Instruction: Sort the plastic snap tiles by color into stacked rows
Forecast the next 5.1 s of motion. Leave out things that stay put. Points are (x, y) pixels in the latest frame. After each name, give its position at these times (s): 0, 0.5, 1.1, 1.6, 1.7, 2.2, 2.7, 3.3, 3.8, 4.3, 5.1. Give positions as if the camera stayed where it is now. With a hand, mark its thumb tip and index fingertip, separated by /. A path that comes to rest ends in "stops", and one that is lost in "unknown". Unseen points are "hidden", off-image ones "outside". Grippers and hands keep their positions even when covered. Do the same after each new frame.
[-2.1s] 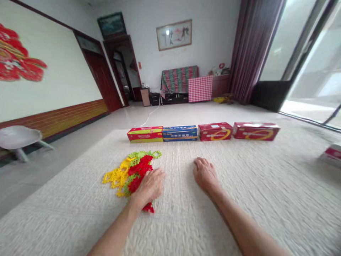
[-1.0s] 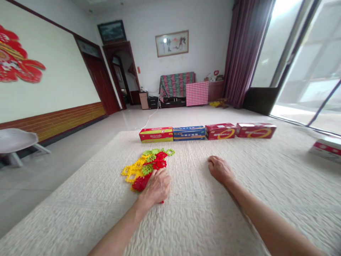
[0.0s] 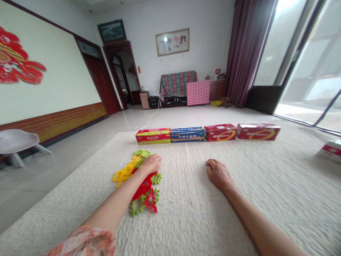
blue cardboard box: (187, 134) (187, 134) (187, 134) (187, 134) (187, 134) (187, 134) (187, 134) (187, 134) (186, 134) (186, 135) (195, 169)
pile of red, yellow and green snap tiles: (138, 177) (136, 177) (134, 177) (134, 178) (134, 178) (134, 177) (130, 173) (131, 177) stops
left hand: (158, 163)/(160, 162) (166, 174)/(167, 174) (156, 173)/(161, 172) unknown
right hand: (210, 167)/(206, 167) (211, 167)/(206, 167) (211, 168)/(206, 168) (212, 169)/(207, 168) (212, 169)/(207, 168) (212, 169)/(207, 168) (211, 168)/(207, 168) (210, 166)/(206, 165) (191, 136)/(190, 132) (193, 136)/(192, 137) (204, 177)/(203, 180)

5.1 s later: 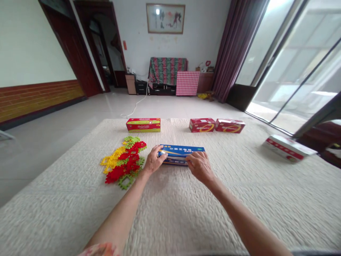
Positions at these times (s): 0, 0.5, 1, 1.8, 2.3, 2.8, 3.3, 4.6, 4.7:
left hand: (164, 152)/(163, 146) (166, 156)/(163, 147) (166, 156)/(160, 146) (166, 156)/(164, 147) (166, 156)/(161, 144) (165, 156)/(165, 141) (169, 155)/(165, 141) (160, 147)/(161, 144) (162, 147)/(164, 143)
right hand: (188, 160)/(186, 162) (192, 157)/(190, 150) (191, 158)/(188, 148) (192, 149)/(191, 152) (197, 132)/(198, 134) (202, 127)/(197, 134) unknown

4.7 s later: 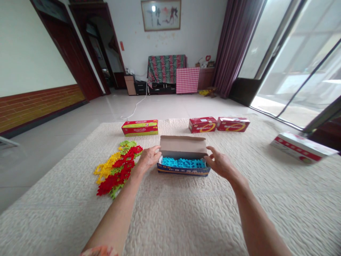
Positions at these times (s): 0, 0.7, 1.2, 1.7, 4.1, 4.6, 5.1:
blue cardboard box: (183, 159) (168, 147) (163, 148) (163, 149) (149, 139) (182, 153) (189, 162)
bunch of blue snap tiles: (183, 163) (167, 151) (161, 152) (161, 151) (139, 171) stops
left hand: (158, 153)/(160, 147) (144, 147)/(146, 140) (144, 150)/(140, 139) (143, 148)/(140, 141) (124, 137)/(127, 135) (156, 145)/(158, 154) (158, 151)/(157, 151)
right hand: (206, 156)/(205, 148) (191, 150)/(188, 142) (184, 152)/(183, 143) (182, 144)/(183, 145) (171, 137)/(170, 135) (203, 145)/(203, 153) unknown

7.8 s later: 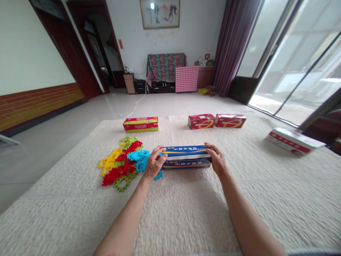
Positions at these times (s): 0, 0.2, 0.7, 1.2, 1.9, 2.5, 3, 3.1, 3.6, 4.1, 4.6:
blue cardboard box: (186, 156) (186, 157) (185, 157) (185, 157) (188, 141) (179, 134) (176, 133) (176, 132) (173, 128) (173, 126) (173, 121)
left hand: (165, 154)/(167, 150) (165, 154)/(167, 152) (164, 153)/(166, 151) (164, 154)/(166, 152) (176, 147)/(174, 137) (166, 139)/(163, 129) (164, 138)/(163, 130) (164, 138)/(163, 130) (161, 139)/(159, 128) (158, 138)/(157, 130) (157, 137)/(157, 132)
right hand: (207, 149)/(205, 146) (207, 151)/(205, 147) (207, 148)/(203, 145) (205, 151)/(202, 144) (202, 144)/(200, 133) (189, 142)/(191, 134) (183, 146)/(179, 139) (180, 147)/(176, 139) (175, 137)/(175, 128) (173, 132)/(171, 125) (170, 127)/(170, 120)

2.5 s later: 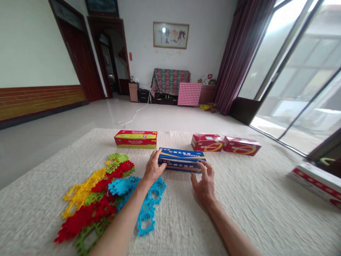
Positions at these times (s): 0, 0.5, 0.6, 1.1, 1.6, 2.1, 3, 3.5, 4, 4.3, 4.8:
blue cardboard box: (182, 160) (178, 158) (178, 157) (175, 150) (175, 146) (174, 140) stops
red and green cardboard box: (136, 139) (136, 139) (136, 139) (136, 139) (136, 139) (136, 139) (138, 138) (136, 136) (180, 183) (209, 218) (179, 207)
left hand: (164, 163)/(162, 149) (162, 162)/(162, 151) (162, 162)/(162, 150) (158, 162)/(157, 147) (154, 160)/(155, 149) (153, 160)/(155, 152) (124, 143)/(126, 141) (118, 140)/(121, 140) (155, 182)/(158, 183) (176, 211)/(181, 211) (155, 210)/(159, 211)
right hand: (194, 173)/(197, 162) (186, 177)/(182, 167) (182, 178)/(177, 166) (176, 162)/(177, 150) (173, 154)/(173, 145) (171, 146)/(171, 138) (150, 144)/(148, 142) (153, 140)/(150, 141) (212, 198)/(207, 197) (252, 244)/(244, 240) (212, 227)/(209, 224)

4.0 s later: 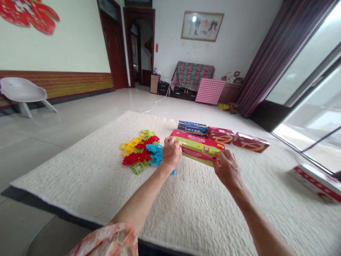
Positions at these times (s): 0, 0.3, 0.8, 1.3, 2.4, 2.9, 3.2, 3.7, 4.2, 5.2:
red and green cardboard box: (196, 148) (212, 168) (193, 163) (178, 156) (191, 160) (192, 160) (192, 159) (192, 160) (193, 156) (193, 154)
left hand: (179, 146)/(181, 147) (191, 163)/(194, 164) (178, 161)/(180, 162) (166, 155)/(167, 156) (172, 156)/(175, 150) (172, 158)/(175, 151) (172, 157)/(174, 151) (172, 152)/(173, 147) (172, 153)/(169, 141) (171, 138)/(171, 143)
right hand: (216, 158)/(213, 158) (235, 182)/(231, 181) (212, 176)/(211, 175) (198, 165)/(196, 164) (210, 167)/(205, 156) (210, 166)/(206, 157) (210, 164)/(205, 158) (211, 156)/(207, 155) unknown

